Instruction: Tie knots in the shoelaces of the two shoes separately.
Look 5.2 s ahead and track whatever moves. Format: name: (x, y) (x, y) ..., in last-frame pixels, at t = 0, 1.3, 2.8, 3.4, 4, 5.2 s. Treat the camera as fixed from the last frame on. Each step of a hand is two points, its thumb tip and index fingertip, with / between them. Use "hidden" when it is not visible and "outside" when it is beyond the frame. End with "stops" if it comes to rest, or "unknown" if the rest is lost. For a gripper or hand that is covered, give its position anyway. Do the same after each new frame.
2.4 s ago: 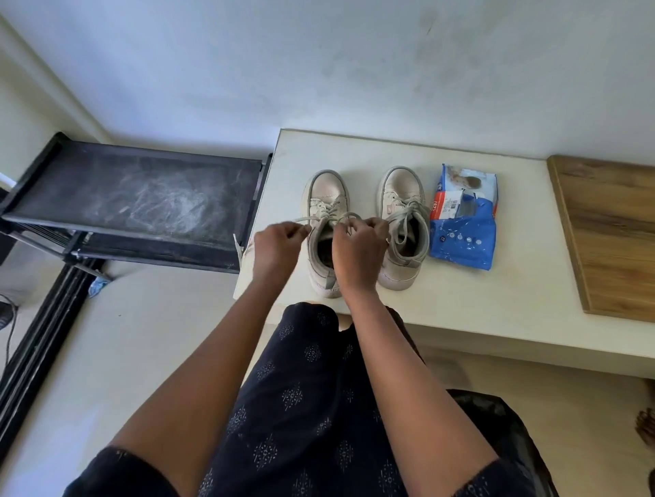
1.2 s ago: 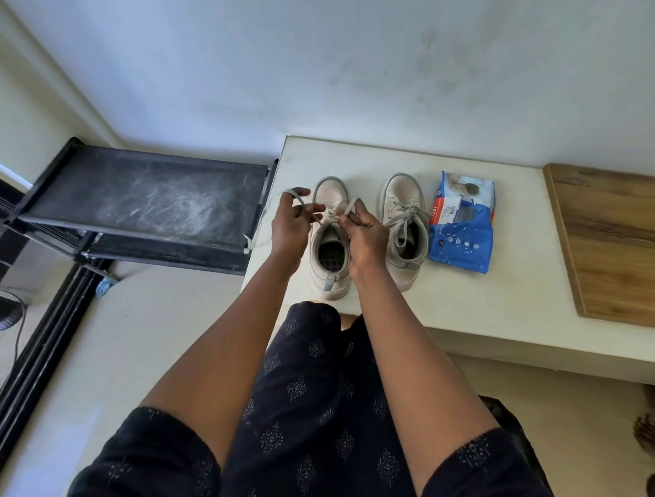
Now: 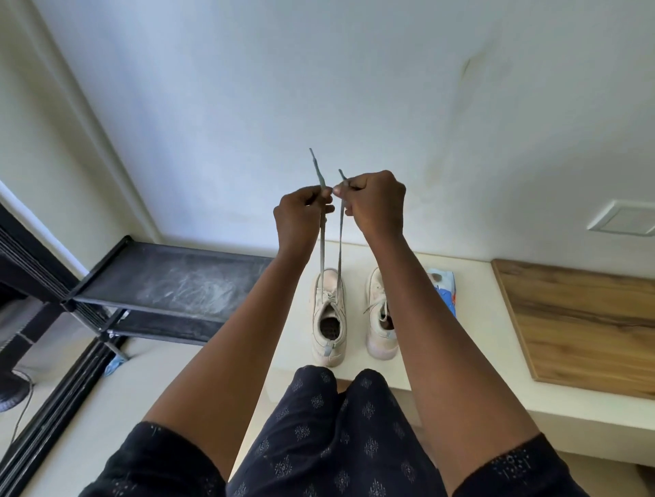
left hand: (323, 195)/(333, 196) (341, 195)/(344, 201) (336, 187)/(316, 181) (341, 203)/(346, 189) (303, 197)/(307, 198) (270, 274)/(259, 283)
right hand: (337, 187)/(339, 189) (324, 173)/(338, 168) (345, 193)/(341, 189) (345, 198)/(338, 202) (374, 220)/(369, 218) (399, 282)/(405, 285)

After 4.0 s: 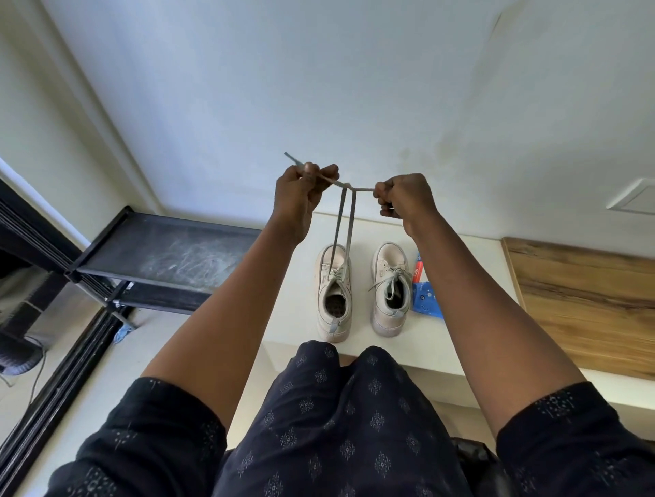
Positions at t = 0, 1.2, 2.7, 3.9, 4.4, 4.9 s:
left hand: (312, 171)/(316, 173) (276, 251)/(264, 260) (315, 269)/(320, 273) (327, 259)/(339, 255) (336, 254)/(338, 259) (337, 251)/(341, 257)
right hand: (387, 197)/(381, 196) (408, 262)/(414, 264) (359, 275)/(349, 276) (341, 245)/(344, 241) (329, 245)/(334, 239) (331, 242)/(338, 239)

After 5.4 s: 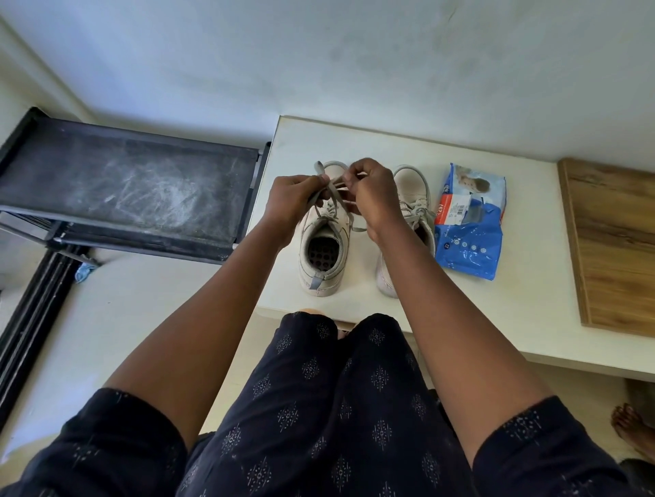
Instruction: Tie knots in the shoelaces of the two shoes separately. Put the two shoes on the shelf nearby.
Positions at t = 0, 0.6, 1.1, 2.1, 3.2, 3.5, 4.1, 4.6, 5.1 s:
white lace-up sneaker: (325, 232) (325, 232) (327, 230) (331, 228) (335, 223) (336, 222) (316, 217) (146, 163) (114, 178)
white lace-up sneaker: (410, 223) (410, 223) (410, 223) (410, 223) (410, 223) (411, 227) (369, 221) (195, 152) (157, 173)
left hand: (326, 179)/(331, 195) (329, 197)/(307, 186) (332, 208)/(328, 183) (297, 220)/(307, 219) (352, 271)/(329, 264) (343, 272)/(329, 273) (320, 267)/(309, 276) (161, 206)/(147, 217) (120, 212)/(104, 218)
right hand: (343, 178)/(338, 177) (332, 195)/(332, 190) (346, 204)/(332, 202) (377, 202)/(369, 200) (368, 286)/(403, 266) (399, 277)/(406, 260) (345, 269)/(357, 272) (188, 201)/(198, 200) (148, 218)/(151, 214)

